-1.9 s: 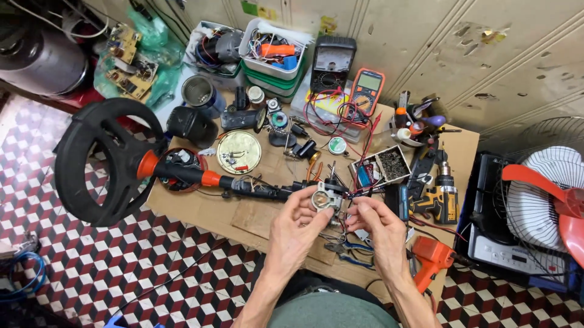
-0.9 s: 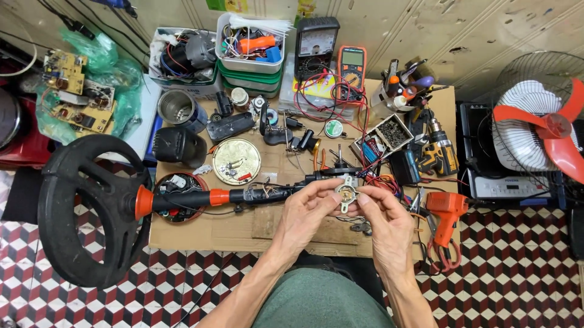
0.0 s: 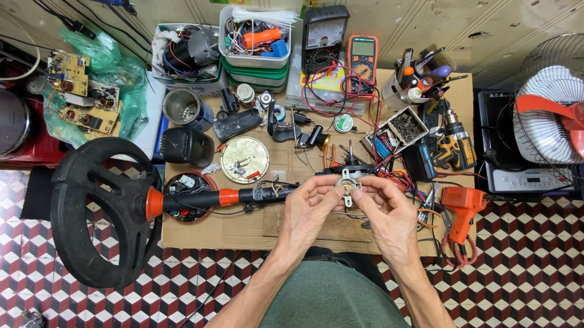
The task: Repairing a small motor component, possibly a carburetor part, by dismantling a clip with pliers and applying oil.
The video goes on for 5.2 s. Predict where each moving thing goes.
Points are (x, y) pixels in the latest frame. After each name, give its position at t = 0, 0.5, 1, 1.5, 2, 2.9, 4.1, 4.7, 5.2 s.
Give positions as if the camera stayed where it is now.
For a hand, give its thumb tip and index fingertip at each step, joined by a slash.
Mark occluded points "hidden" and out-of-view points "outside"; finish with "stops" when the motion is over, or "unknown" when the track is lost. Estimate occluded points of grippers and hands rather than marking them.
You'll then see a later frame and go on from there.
small silver metal bearing bracket: (347, 187) (355, 189) (356, 190) (355, 191) (351, 191) (340, 181) (371, 177) stops
thin silver metal tool: hidden hidden hidden hidden hidden hidden (387, 203) (380, 195) (378, 195)
left hand: (341, 190)/(340, 179) (347, 196)/(350, 183) (346, 193)/(350, 183) (347, 195)/(349, 184) (344, 191)/(345, 187) (333, 185)/(336, 183) (364, 180)/(366, 176) stops
right hand: (357, 194)/(358, 180) (364, 194)/(366, 183) (367, 195)/(367, 183) (365, 196)/(366, 183) (365, 196)/(363, 185) (372, 222)/(370, 217) (396, 221)/(389, 206) (384, 211)/(381, 188) (384, 210)/(379, 191)

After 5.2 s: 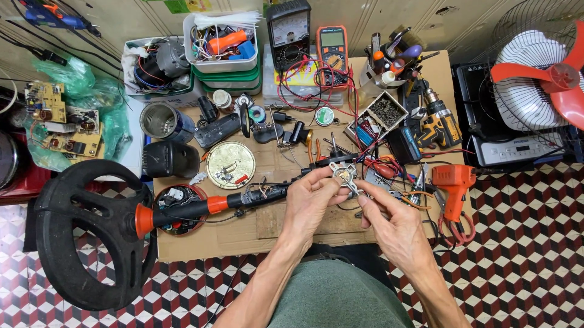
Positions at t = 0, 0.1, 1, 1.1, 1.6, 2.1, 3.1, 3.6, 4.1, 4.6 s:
small silver metal bearing bracket: (343, 173) (343, 174) (313, 166) (311, 168) (334, 174) (348, 170) (344, 164) (343, 168) stops
orange-handled needle-nose pliers: (406, 196) (406, 196) (406, 196) (406, 196) (406, 196) (406, 196) (406, 196) (414, 188) (448, 198) (377, 210)
thin silver metal tool: (355, 189) (355, 189) (419, 182) (416, 193) hidden hidden hidden hidden hidden hidden
left hand: (338, 178)/(341, 170) (338, 180)/(340, 171) (308, 172)/(311, 169) (303, 173)/(306, 171) (323, 180)/(326, 181) (335, 174)/(344, 175) (337, 169)/(337, 172) (340, 174)/(338, 165) (339, 172)/(340, 162) (336, 176)/(335, 157)
right hand: (362, 202)/(356, 183) (361, 202)/(357, 183) (418, 194)/(414, 187) (414, 208)/(414, 198) (363, 214)/(366, 195) (403, 208)/(400, 199) (400, 202)/(395, 192) (409, 206)/(403, 201) (421, 214)/(414, 196) (371, 223)/(364, 217)

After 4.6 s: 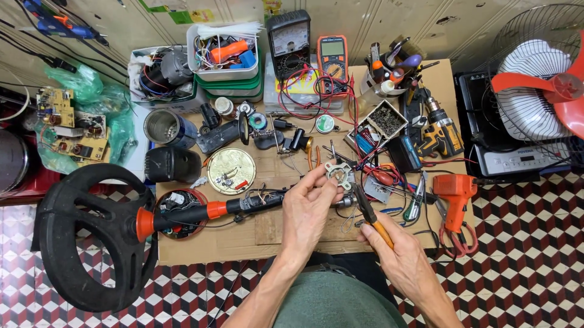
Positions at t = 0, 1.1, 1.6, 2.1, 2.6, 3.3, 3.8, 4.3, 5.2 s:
left hand: (333, 180)/(333, 162) (331, 183)/(333, 167) (331, 185)/(335, 174) (332, 186)/(337, 173) (332, 187)/(336, 174) (326, 181)/(330, 179) (321, 180)/(330, 181) (329, 182)/(333, 175) (335, 186)/(341, 179)
right hand: (367, 228)/(361, 222) (360, 231)/(353, 216) (360, 231)/(353, 234) (362, 230)/(357, 243) (361, 229)/(352, 232) (366, 229)/(360, 236) (364, 231)/(348, 233) (363, 229)/(347, 238) (375, 229)/(359, 243)

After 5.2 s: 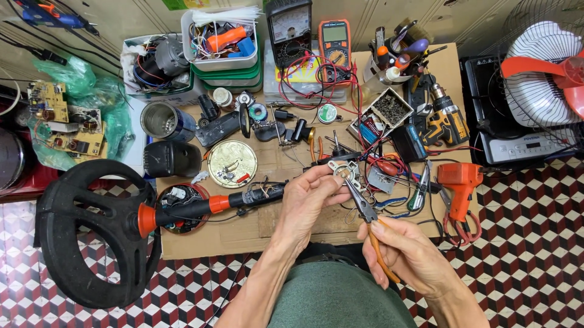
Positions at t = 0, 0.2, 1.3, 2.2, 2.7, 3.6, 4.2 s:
small silver metal bearing bracket: (343, 171) (345, 173) (347, 176) (346, 170) (345, 173) (362, 179) (361, 181)
orange-handled needle-nose pliers: (370, 215) (370, 215) (369, 216) (375, 225) (396, 202) (385, 166) (387, 158)
left hand: (338, 178)/(343, 171) (339, 178)/(345, 172) (340, 181)/(345, 175) (329, 171)/(337, 174) (340, 177)/(342, 164) (355, 189)/(359, 169) (348, 171)/(358, 166)
right hand: (379, 221)/(363, 235) (379, 223)/(365, 238) (376, 225)/(368, 244) (380, 234)/(363, 243) (399, 212)/(377, 215) (373, 187)/(366, 170) (377, 171)/(370, 168)

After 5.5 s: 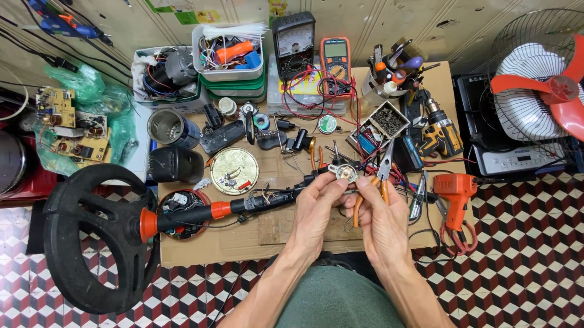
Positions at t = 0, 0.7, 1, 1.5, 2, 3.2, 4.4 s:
small silver metal bearing bracket: (345, 173) (327, 170) (324, 170) (325, 172) (327, 173) (332, 176) (334, 173)
orange-handled needle-nose pliers: (382, 174) (372, 184) (351, 208) (352, 210) (353, 210) stops
left hand: (342, 182)/(349, 176) (321, 173)/(327, 171) (320, 174)/(325, 172) (321, 174)/(324, 170) (321, 176)/(325, 172) (326, 178)/(329, 175) (328, 177)/(333, 174)
right hand: (364, 180)/(359, 181) (367, 193)/(354, 189) (351, 220)/(338, 217) (353, 220)/(342, 225) (355, 219)/(347, 233) (361, 221)/(358, 241) (363, 218)/(349, 229)

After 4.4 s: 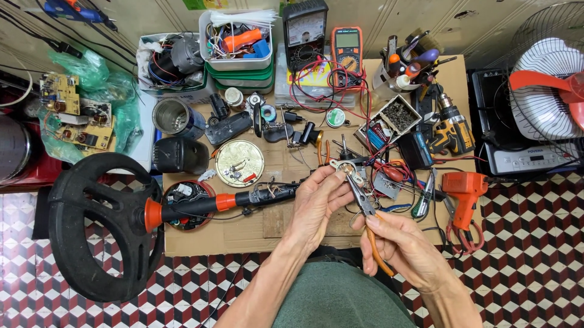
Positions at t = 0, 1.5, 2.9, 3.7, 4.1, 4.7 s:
small silver metal bearing bracket: (346, 169) (351, 173) (362, 179) (371, 178) (372, 180) (362, 178)
orange-handled needle-nose pliers: (368, 210) (391, 220) (391, 161) (398, 160) (400, 162) (391, 163)
left hand: (339, 173)/(344, 169) (344, 174)/(347, 173) (351, 181)/(356, 170) (374, 199)/(372, 165) (374, 198)/(374, 167) (348, 181)/(355, 169)
right hand: (374, 217)/(358, 227) (398, 223)/(378, 232) (377, 177)/(372, 173) (383, 180)/(377, 170) (384, 181)/(380, 170) (373, 182)/(371, 171)

